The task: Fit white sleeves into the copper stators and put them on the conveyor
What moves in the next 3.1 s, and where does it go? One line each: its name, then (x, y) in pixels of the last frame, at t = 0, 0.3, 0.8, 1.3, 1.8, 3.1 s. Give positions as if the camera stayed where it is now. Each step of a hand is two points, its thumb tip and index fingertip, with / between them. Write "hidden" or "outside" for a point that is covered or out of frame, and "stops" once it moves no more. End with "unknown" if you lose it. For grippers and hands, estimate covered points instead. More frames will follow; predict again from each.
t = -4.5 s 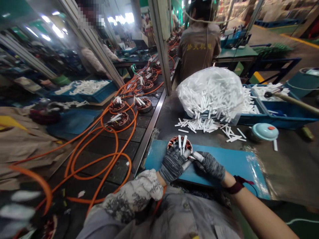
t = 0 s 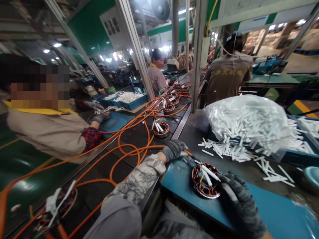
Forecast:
left hand: (186, 155)/(188, 151) (197, 160)/(205, 155) (210, 183)/(200, 177) (213, 179)/(203, 178) (219, 189)/(225, 171) (213, 187)/(211, 182)
right hand: (224, 185)/(217, 177) (229, 196)/(218, 187) (214, 185)/(207, 181) (211, 177)/(207, 178) (228, 195)/(224, 184) (214, 182)/(208, 180)

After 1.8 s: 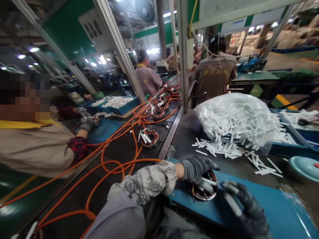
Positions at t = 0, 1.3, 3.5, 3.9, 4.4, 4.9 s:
copper stator with white sleeves and orange cable: (204, 184) (204, 186) (197, 176) (196, 170) (198, 166) (198, 167)
left hand: (215, 189)/(220, 169) (209, 187)/(207, 181) (205, 193)/(207, 183) (203, 185)/(206, 177) (205, 178)/(207, 174) (205, 178)/(211, 173)
right hand: (224, 193)/(220, 182) (209, 182)/(203, 180) (226, 195)/(219, 190) (275, 175)/(270, 170) (249, 174)/(246, 168) (229, 185)/(225, 179)

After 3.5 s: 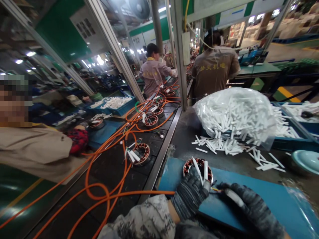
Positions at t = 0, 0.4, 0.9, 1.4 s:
copper stator with white sleeves and orange cable: (197, 174) (196, 168) (198, 164) (198, 165)
left hand: (206, 191)/(208, 181) (204, 183)/(207, 174) (205, 176)/(208, 172) (206, 176)/(212, 171)
right hand: (227, 192)/(220, 187) (277, 170)/(272, 165) (250, 171)/(247, 164) (230, 183)/(226, 176)

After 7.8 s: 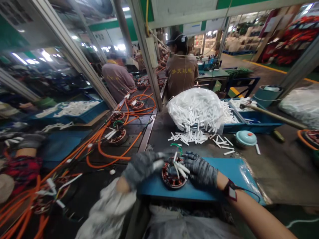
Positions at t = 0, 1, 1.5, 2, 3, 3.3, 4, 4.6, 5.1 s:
copper stator with white sleeves and orange cable: (175, 173) (174, 171) (173, 170) (175, 170) (174, 169) (174, 168) (174, 169) (176, 170) (173, 165)
left hand: (162, 164)/(164, 159) (176, 163)/(175, 162) (173, 165)/(172, 167) (179, 166)/(175, 168) (182, 170)/(180, 155) (179, 155)/(177, 146) (178, 166)/(183, 161) (187, 171)/(187, 163) (170, 181)/(176, 159)
right hand: (187, 175)/(176, 170) (179, 166)/(176, 163) (175, 166)/(174, 166) (183, 165)/(181, 158) (192, 163)/(189, 160) (196, 165)/(194, 163) (181, 171)/(177, 167) (185, 167)/(183, 159) (179, 182)/(178, 179)

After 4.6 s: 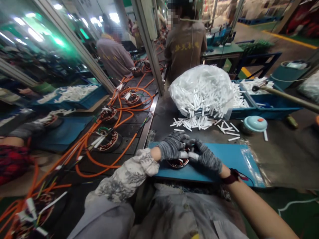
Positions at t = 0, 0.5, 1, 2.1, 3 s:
copper stator with white sleeves and orange cable: (178, 155) (181, 149) (177, 148) (174, 142) (178, 140)
left hand: (188, 156)/(189, 148) (171, 163)/(178, 144) (174, 159)/(176, 142) (175, 150)/(179, 146) (177, 152)/(179, 149)
right hand: (187, 151)/(185, 145) (180, 165)/(179, 162) unknown

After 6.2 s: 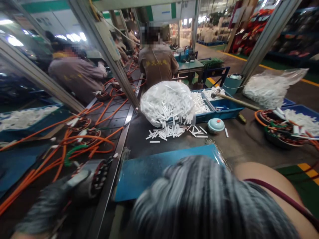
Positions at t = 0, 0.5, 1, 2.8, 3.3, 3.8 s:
copper stator with white sleeves and orange cable: (96, 179) (150, 158) (153, 157) (160, 170) stops

